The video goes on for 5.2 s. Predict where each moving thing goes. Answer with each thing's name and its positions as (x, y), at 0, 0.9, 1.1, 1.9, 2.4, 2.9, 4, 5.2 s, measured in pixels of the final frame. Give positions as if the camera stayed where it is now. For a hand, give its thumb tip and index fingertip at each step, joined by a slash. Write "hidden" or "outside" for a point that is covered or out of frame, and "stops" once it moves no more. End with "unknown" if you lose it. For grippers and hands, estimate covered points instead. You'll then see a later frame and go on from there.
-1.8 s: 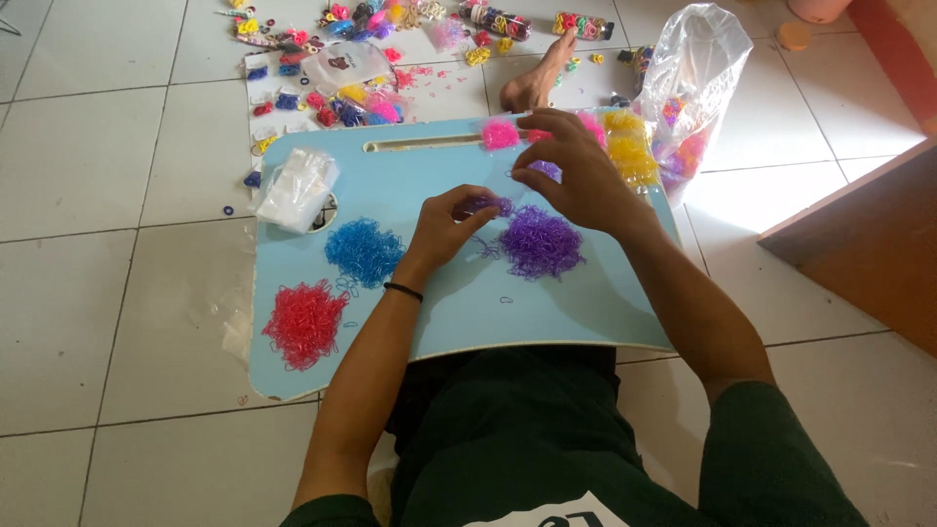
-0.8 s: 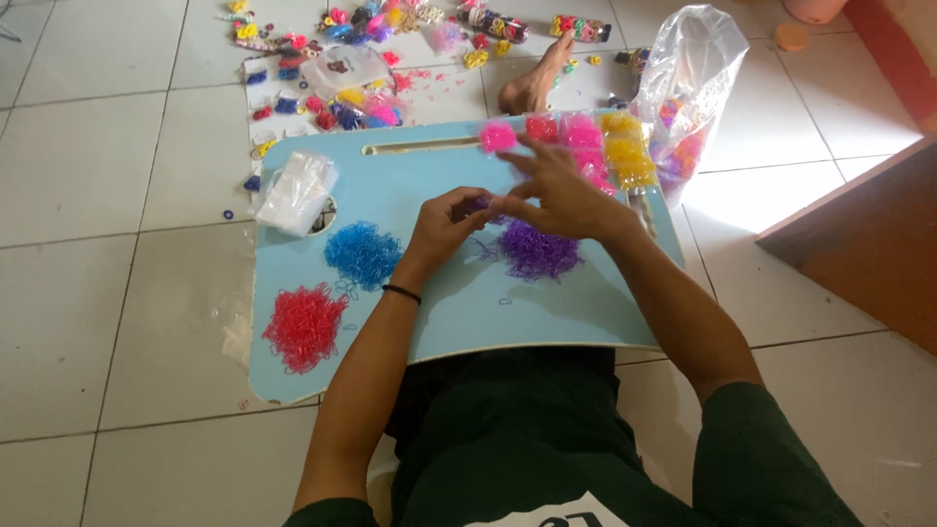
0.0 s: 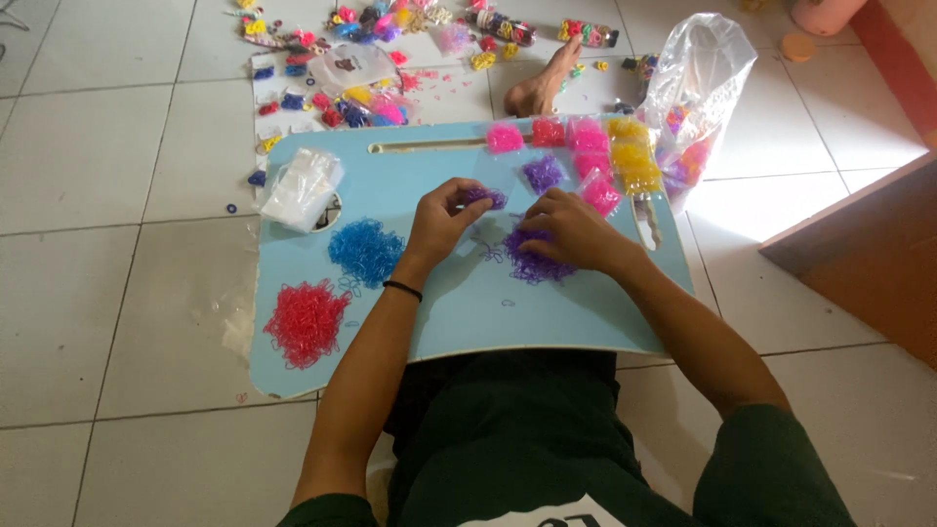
small clear bag of purple rubber bands: (486, 198) (486, 198) (486, 201) (491, 209) (495, 215) (495, 211) (476, 191) (488, 207)
left hand: (491, 203)/(486, 191) (490, 204)/(487, 192) (490, 206)/(489, 195) (499, 219)/(498, 204) (499, 226)/(501, 209) (500, 229)/(503, 209) (484, 199)/(479, 186) (492, 211)/(488, 199)
right hand: (522, 243)/(520, 230) (546, 222)/(538, 217) (549, 203)/(544, 196) (523, 172)/(519, 170) (506, 194)/(524, 215) (500, 208)/(499, 211) (538, 202)/(538, 192) (543, 189)/(537, 182)

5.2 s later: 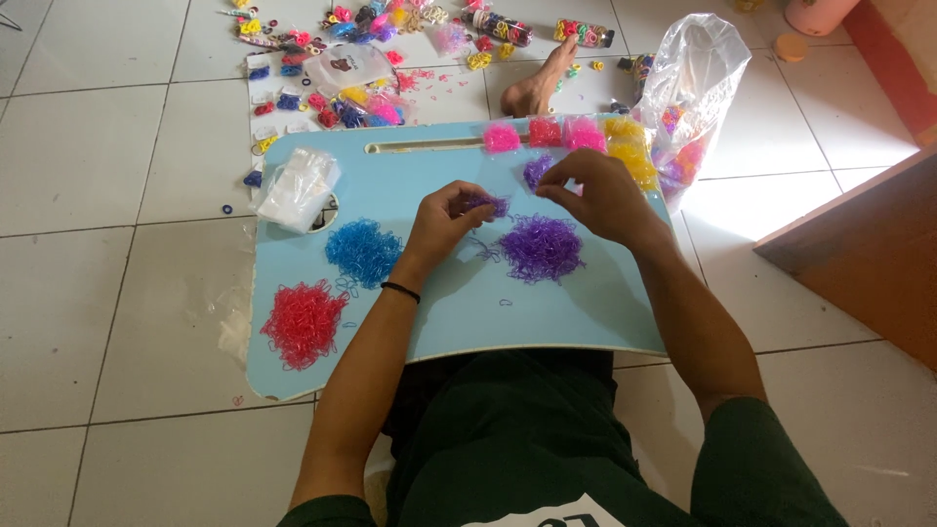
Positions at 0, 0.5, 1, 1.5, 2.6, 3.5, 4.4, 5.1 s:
left hand: (493, 211)/(489, 199) (500, 226)/(499, 212) (500, 228)/(501, 212) (500, 224)/(502, 205) (503, 229)/(506, 210) (490, 207)/(488, 193) (500, 222)/(501, 206) (502, 228)/(502, 211)
right hand: (544, 189)/(538, 182) (522, 180)/(518, 176) (512, 186)/(519, 192) (505, 209)/(499, 204) (514, 209)/(510, 204) (546, 223)/(543, 222) (515, 187)/(515, 186) (502, 202)/(516, 210)

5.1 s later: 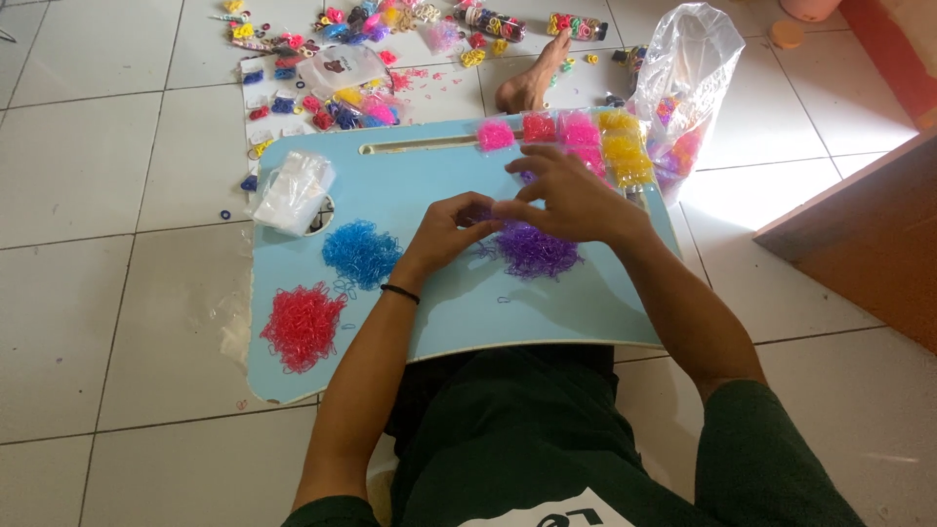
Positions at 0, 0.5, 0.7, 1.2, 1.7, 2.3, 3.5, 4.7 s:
small clear bag of purple rubber bands: (495, 214) (493, 212) (491, 203) (495, 208) (498, 205) (496, 208) (471, 187) (486, 200)
left hand: (499, 228)/(499, 211) (498, 223)/(499, 204) (493, 213)/(488, 198) (490, 212)/(489, 207) (495, 211)/(492, 207) (494, 211)/(491, 208) (463, 190)/(459, 186) (478, 200)/(476, 199)
right hand: (498, 202)/(512, 210) (511, 185)/(511, 168) (504, 213)/(506, 192) (509, 208)/(508, 204) (510, 204)/(509, 207) (506, 214)/(506, 206) (507, 256)/(499, 244) (535, 215)/(532, 214)

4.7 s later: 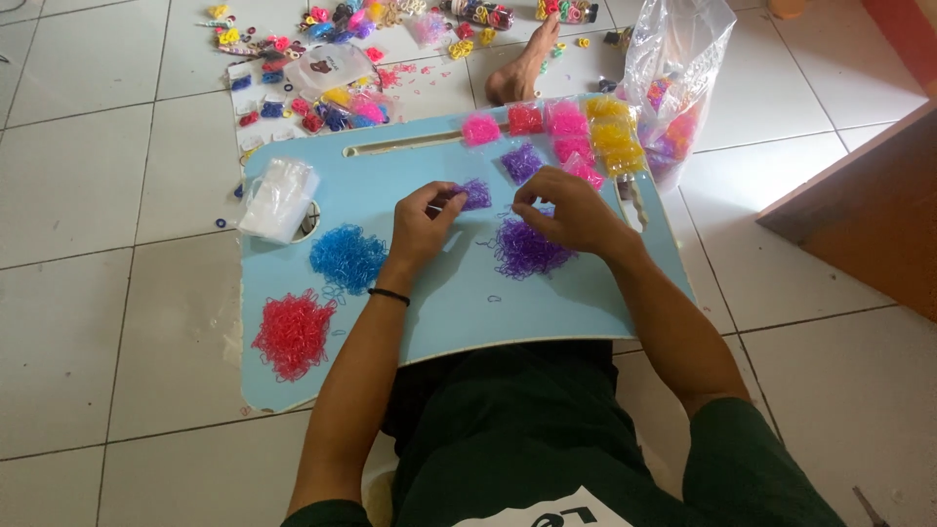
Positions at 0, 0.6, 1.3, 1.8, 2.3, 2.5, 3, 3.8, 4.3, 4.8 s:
small clear bag of purple rubber bands: (471, 195) (494, 214) (497, 220) (502, 221) (502, 227) (499, 225) (491, 219) (480, 206) stops
left hand: (462, 195)/(462, 193) (485, 217)/(484, 207) (487, 223)/(489, 213) (486, 225)/(490, 215) (486, 226)/(490, 215) (487, 228)/(491, 217) (482, 212)/(480, 205) (469, 203)/(468, 199) stops
right hand: (521, 208)/(518, 207) (512, 190)/(505, 189) (506, 209)/(501, 215) (513, 211)/(498, 216) (510, 217)/(497, 213) (507, 219)/(499, 223) (526, 181)/(531, 174) (522, 217)/(521, 213) (524, 218)/(520, 214) (525, 212)/(517, 208)

